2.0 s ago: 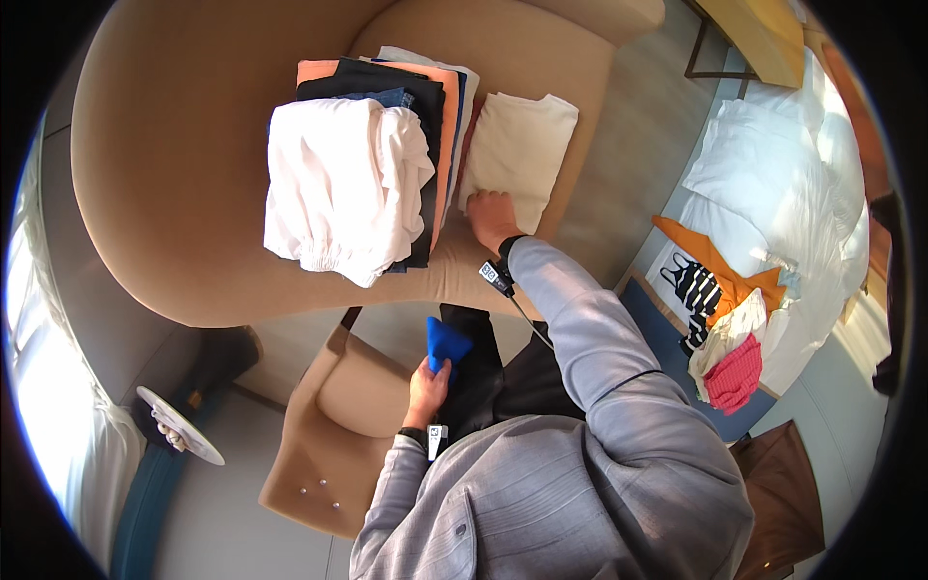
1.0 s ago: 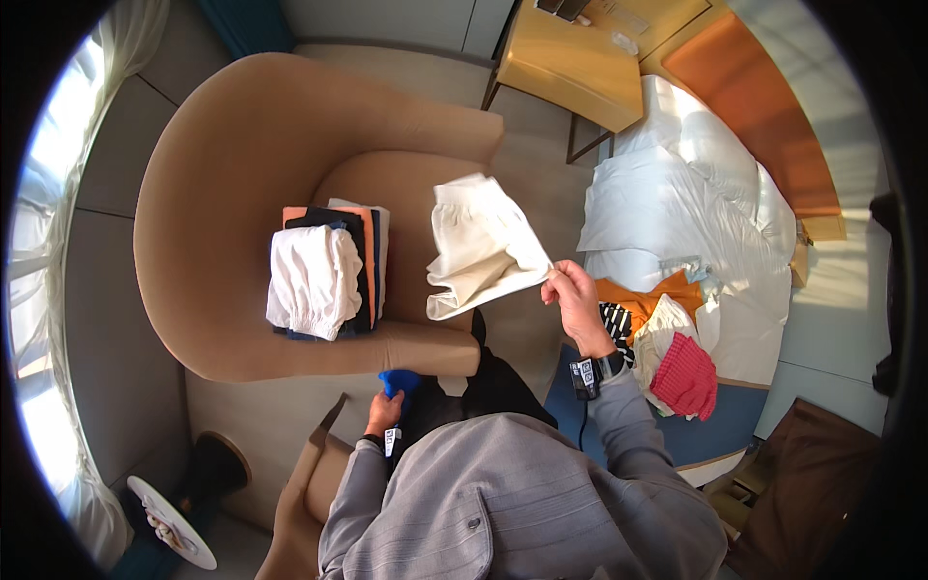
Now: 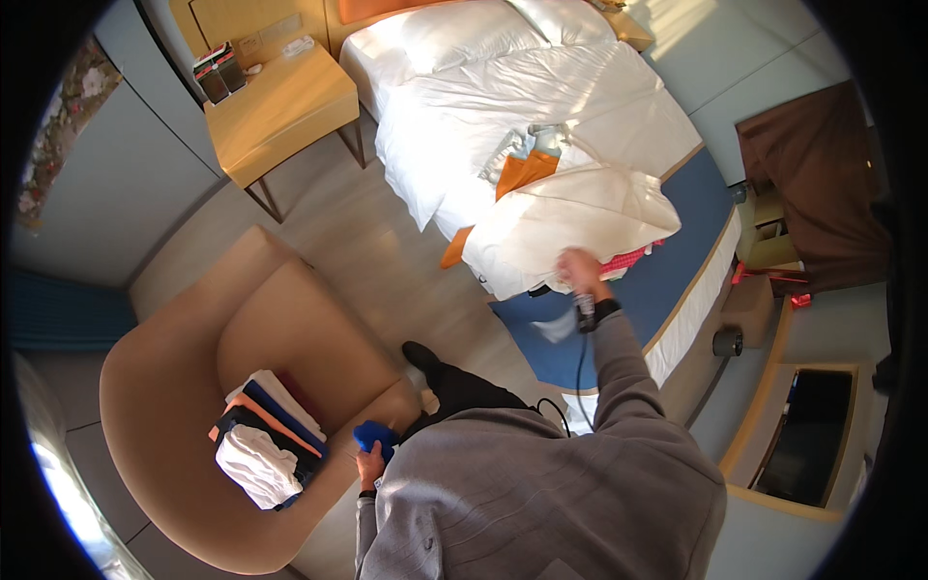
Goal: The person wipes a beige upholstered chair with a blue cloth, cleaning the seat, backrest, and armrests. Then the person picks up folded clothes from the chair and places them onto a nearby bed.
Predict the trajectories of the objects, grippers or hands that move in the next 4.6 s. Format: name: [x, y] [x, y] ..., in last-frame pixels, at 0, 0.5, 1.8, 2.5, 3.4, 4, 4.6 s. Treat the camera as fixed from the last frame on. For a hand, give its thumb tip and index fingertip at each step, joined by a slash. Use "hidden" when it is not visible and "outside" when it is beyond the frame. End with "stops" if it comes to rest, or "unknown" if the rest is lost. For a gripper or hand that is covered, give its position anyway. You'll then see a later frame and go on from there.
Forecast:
blue cleaning cloth: [373, 436] [371, 466] [334, 492] [339, 474] [316, 508] [325, 493] [336, 478]
cream garment: [568, 220] [550, 231] [550, 231] hidden hidden hidden hidden
white garment with elastic waistband: [258, 464] [258, 464] [291, 471] [573, 241] [510, 241] stops
blue jeans: [296, 494] [296, 494] [296, 494] [296, 494] [264, 453] [247, 475] [595, 247]
left hand: [377, 440]/[376, 449] [380, 472]/[386, 479] [341, 484]/[342, 489] [345, 479]/[341, 485] [315, 516]/[316, 520] [324, 502]/[325, 501] [338, 490]/[340, 487]
right hand: [565, 254]/[562, 260] [382, 369]/[389, 371] [323, 419]/[330, 420] [533, 281]/[529, 279] [308, 468]/[306, 465] [298, 429]/[298, 422] [692, 205]/[712, 204]

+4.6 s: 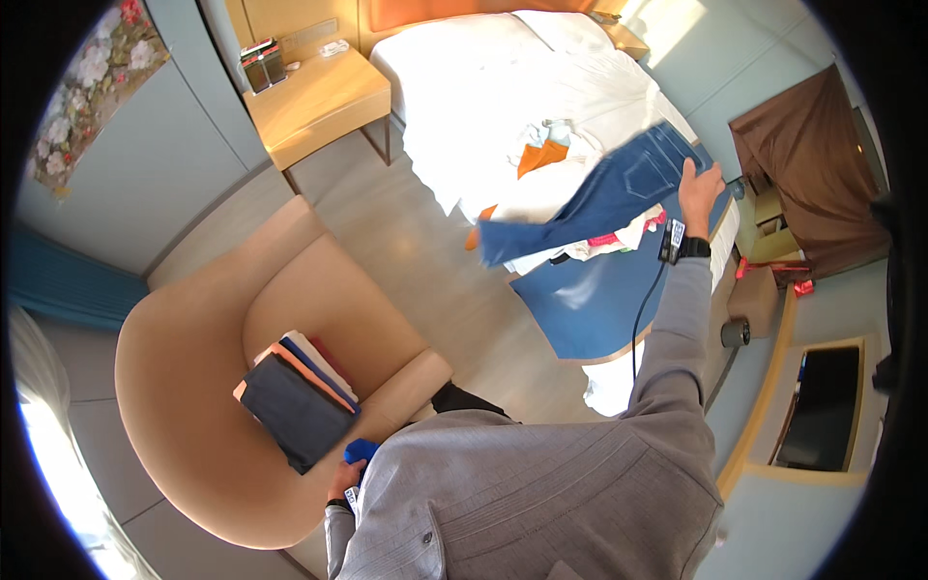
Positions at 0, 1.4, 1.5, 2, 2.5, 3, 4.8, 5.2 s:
blue jeans: [609, 191] [525, 227] stops
black garment: [297, 410] [295, 414] [300, 408] [552, 177] [605, 205] stops
peach garment: [304, 370] [304, 370] [304, 370] [304, 370] [304, 370] [308, 390] [470, 267] [620, 187]
left hand: [364, 465]/[365, 463] [352, 476]/[352, 484] [354, 475]/[352, 479] [357, 449]/[353, 455] [363, 462]/[358, 463] [357, 475]/[357, 480] [360, 455]/[356, 461] [371, 448]/[365, 454]
right hand: [682, 159]/[698, 159] [323, 432]/[327, 427] [325, 393]/[331, 390] [624, 145]/[622, 134] [510, 297]/[512, 304] [351, 393]/[358, 388] [564, 210]/[546, 205] [652, 246]/[654, 251]

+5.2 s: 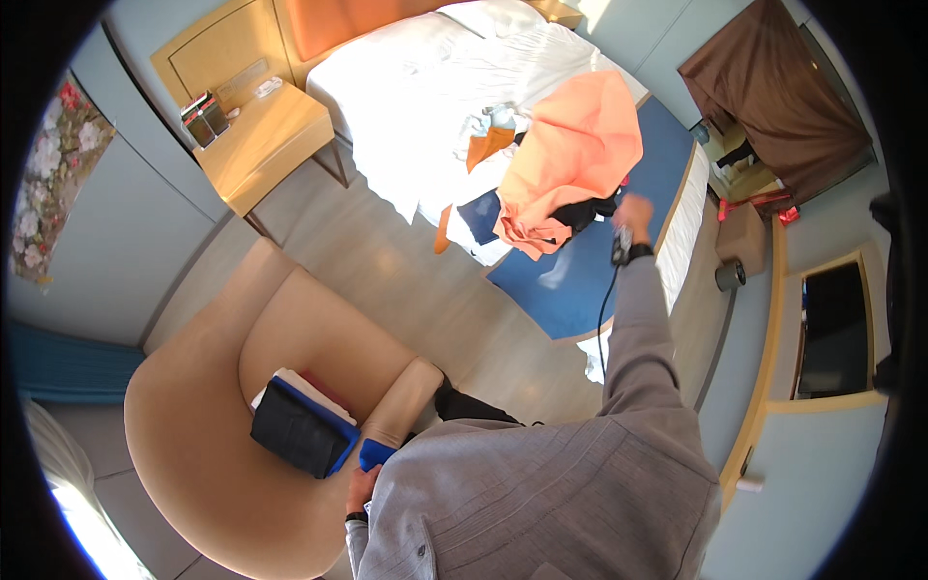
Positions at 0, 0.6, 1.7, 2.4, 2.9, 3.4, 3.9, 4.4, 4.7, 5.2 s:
blue cleaning cloth: [376, 455] [371, 486] [367, 480] [364, 457] [362, 480] [361, 507] [361, 512] [362, 491] [370, 467] [369, 482]
peach garment: [573, 157] [535, 186] stops
black long garment: [297, 429] [297, 429] [311, 403] [588, 203] [565, 242] stops
blue garment with red print: [345, 447] [345, 447] [345, 447] [345, 447] [345, 447] [293, 425] [303, 417] [332, 367] [558, 188] [585, 186]
left hand: [381, 466]/[378, 473] [375, 495]/[377, 503] [369, 489]/[368, 494] [371, 453]/[368, 458] [364, 487]/[364, 499] [365, 518]/[370, 531] [366, 522]/[371, 532] [366, 492]/[366, 493] [370, 472]/[368, 478] [370, 487]/[371, 500]
right hand: [616, 208]/[619, 213] [368, 407]/[372, 405] [350, 358]/[348, 360] [678, 165]/[664, 167] [383, 387]/[389, 387] [346, 447]/[345, 438] [340, 439]/[350, 437] [397, 328]/[389, 331] [645, 164]/[630, 170] [431, 337]/[432, 338]

